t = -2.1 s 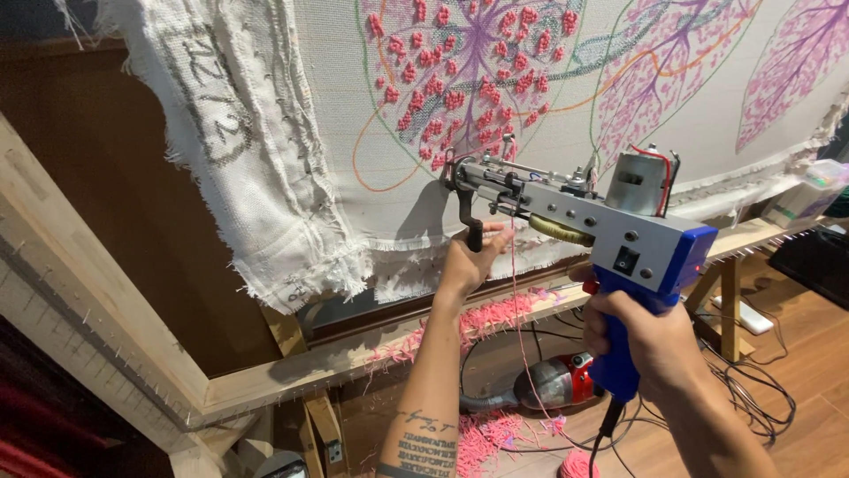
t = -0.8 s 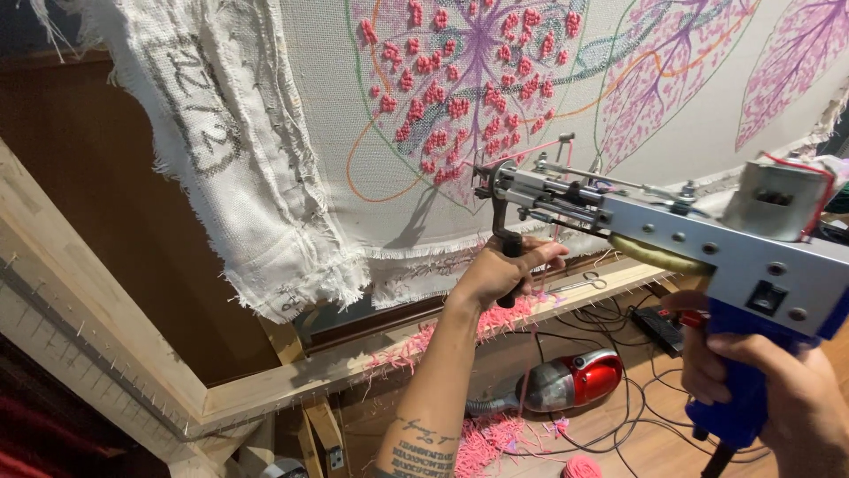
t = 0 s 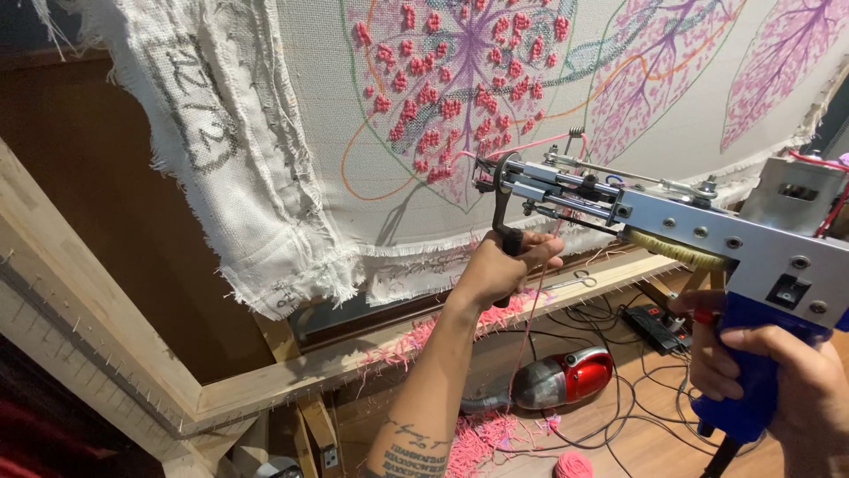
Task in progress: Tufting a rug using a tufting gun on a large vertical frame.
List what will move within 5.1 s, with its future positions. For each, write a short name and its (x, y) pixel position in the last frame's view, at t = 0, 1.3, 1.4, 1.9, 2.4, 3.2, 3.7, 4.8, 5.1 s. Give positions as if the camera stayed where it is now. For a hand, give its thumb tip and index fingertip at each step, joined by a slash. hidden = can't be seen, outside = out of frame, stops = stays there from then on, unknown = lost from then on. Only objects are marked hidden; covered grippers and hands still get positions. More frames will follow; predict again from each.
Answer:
blue and silver tufting gun: (730, 246) (767, 254) (722, 241) (656, 230) (613, 218) (582, 222) (622, 225) (751, 245) (742, 250)
left hand: (558, 246)/(558, 247) (571, 261)/(573, 272) (560, 267)/(557, 269) (532, 262)/(525, 267) (519, 236)/(514, 246) (507, 224)/(503, 221) (517, 229)/(524, 222) (502, 193)/(473, 205) (449, 191)/(449, 188)
right hand: (733, 336)/(676, 300) (772, 353)/(711, 306) (734, 339)/(683, 300) (675, 314)/(631, 290) (621, 297)/(602, 280) (581, 296)/(567, 277) (631, 309)/(616, 294) (752, 341)/(699, 288) (750, 343)/(716, 298)

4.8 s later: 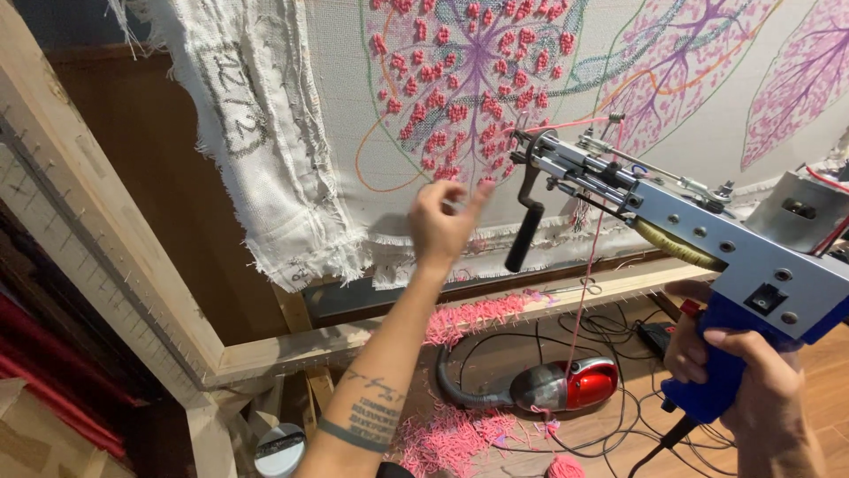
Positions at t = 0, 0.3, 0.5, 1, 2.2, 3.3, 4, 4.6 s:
blue and silver tufting gun: (719, 247) (715, 252) (727, 253) (729, 262) (664, 254) (608, 224) (564, 227) (606, 224)
left hand: (491, 188)/(469, 199) (453, 186)/(454, 183) (496, 216)/(490, 215) (462, 178)/(465, 172) (541, 249)/(549, 251) (530, 243)/(525, 247) (508, 227)/(503, 227) (523, 233)/(527, 216)
right hand: (711, 338)/(670, 287) (713, 342)/(688, 298) (727, 345)/(696, 297) (729, 354)/(689, 302) (666, 333)/(640, 315) (604, 296)/(588, 278) (552, 290)/(562, 311) (611, 298)/(606, 287)

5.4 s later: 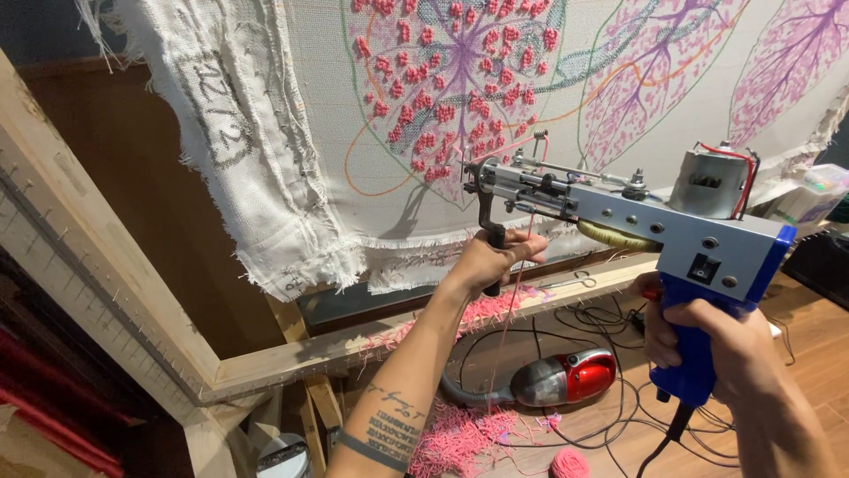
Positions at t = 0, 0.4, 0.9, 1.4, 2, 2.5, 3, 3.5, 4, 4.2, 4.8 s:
blue and silver tufting gun: (661, 231) (646, 229) (608, 220) (565, 216) (584, 206) (641, 220) (678, 225) (665, 238) (635, 232) (623, 225) (612, 232)
left hand: (540, 245)/(541, 243) (530, 237)/(536, 246) (517, 243)/(517, 253) (507, 225)/(500, 227) (508, 224)/(510, 223) (537, 229)/(539, 232) (551, 232)/(556, 222) (549, 260)/(552, 264) (529, 248)/(533, 251) (524, 255)/(523, 256) (531, 241)/(528, 233)
right hand: (676, 315)/(642, 292) (665, 310)/(621, 279) (624, 296)/(595, 273) (563, 281)/(564, 286) (592, 278)/(572, 256) (660, 303)/(620, 273) (695, 312)/(651, 284) (690, 322)/(643, 291) (654, 313)/(616, 286) (643, 303)/(611, 282) (626, 306)/(604, 276)

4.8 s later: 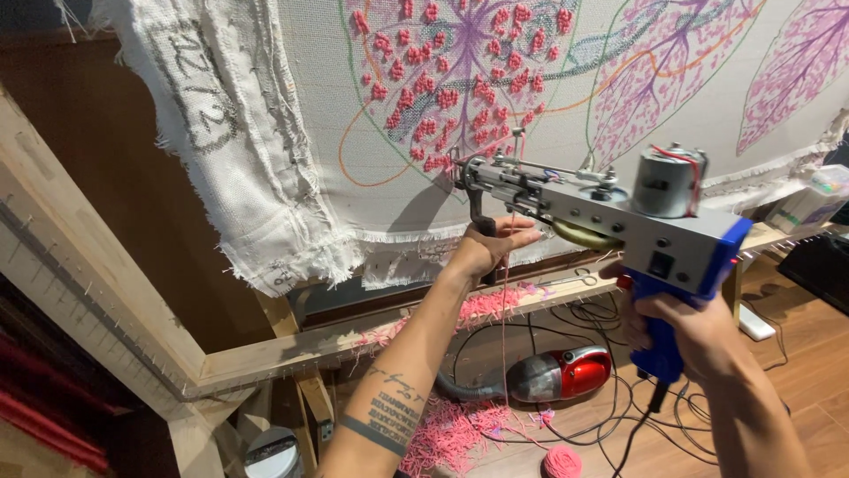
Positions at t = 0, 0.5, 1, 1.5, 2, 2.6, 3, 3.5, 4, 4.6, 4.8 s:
blue and silver tufting gun: (625, 230) (631, 229) (603, 218) (564, 220) (581, 205) (675, 209) (731, 208) (750, 199) (754, 206) (775, 214) (774, 217)
left hand: (537, 236)/(534, 227) (532, 241)/(531, 236) (519, 230)/(518, 223) (508, 219)/(502, 210) (513, 212)/(513, 204) (550, 229)/(557, 216) (552, 205)/(554, 227) (491, 174)/(464, 152) (456, 165)/(455, 159) (465, 169)/(453, 160) (465, 168)/(458, 167)
right hand: (638, 310)/(615, 276) (650, 307)/(616, 278) (617, 301)/(597, 268) (572, 291)/(574, 296) (587, 275)/(584, 267) (704, 292)/(672, 268) (756, 300)/(711, 264) (763, 288)/(714, 257) (774, 302)/(730, 260) (792, 312)/(727, 266) (795, 315)/(731, 264)

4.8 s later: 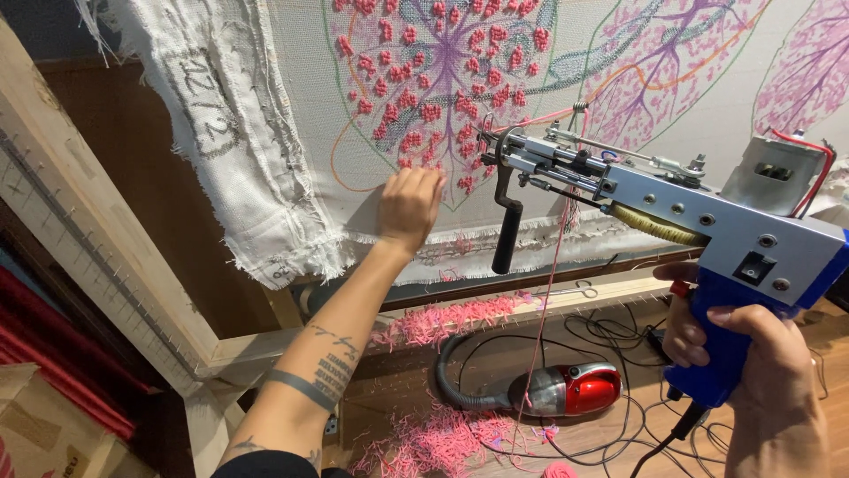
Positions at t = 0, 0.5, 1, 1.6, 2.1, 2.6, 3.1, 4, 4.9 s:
blue and silver tufting gun: (707, 222) (699, 222) (712, 228) (692, 227) (666, 240) stops
left hand: (445, 176)/(441, 176) (451, 177)/(438, 176) (437, 173)/(440, 180) (490, 223)/(502, 225) (528, 234)/(539, 239) (523, 255)/(532, 258) (524, 228)/(537, 236) stops
right hand: (722, 318)/(673, 268) (715, 315)/(660, 273) (725, 321)/(669, 275) (723, 320)/(670, 269) (669, 313)/(638, 291) (673, 306)/(638, 285) (669, 310)/(630, 284) (670, 314)/(633, 287) (675, 309)/(630, 280)

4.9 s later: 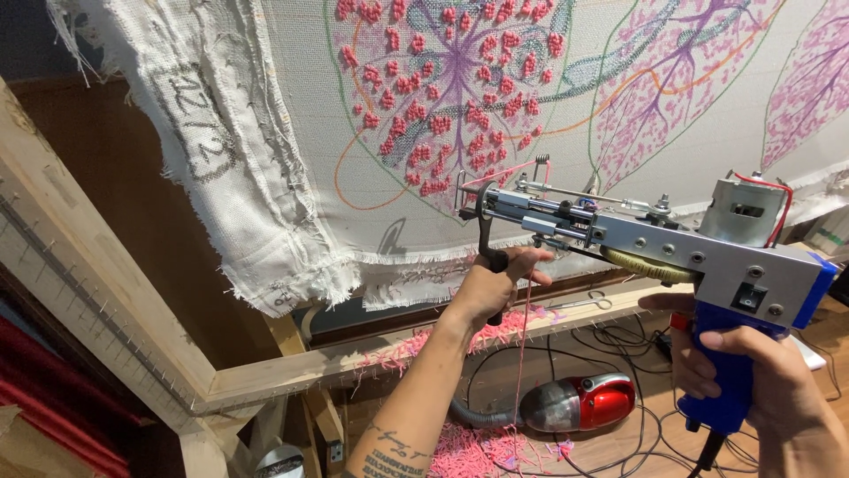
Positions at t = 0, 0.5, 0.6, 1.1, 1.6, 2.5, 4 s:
blue and silver tufting gun: (700, 258) (696, 259) (685, 262) (643, 267) (631, 268) (596, 267) (558, 273)
left hand: (537, 248)/(550, 253) (544, 287)/(545, 291) (538, 288)/(543, 291) (540, 277)/(539, 291) (532, 276)/(534, 286) (497, 251)/(506, 256) (455, 262)/(447, 273)
right hand: (711, 339)/(656, 304) (714, 343)/(665, 313) (706, 348)/(655, 315) (673, 345)/(636, 320) (657, 344)/(619, 320) (604, 326)/(611, 320) (555, 333)/(555, 321)

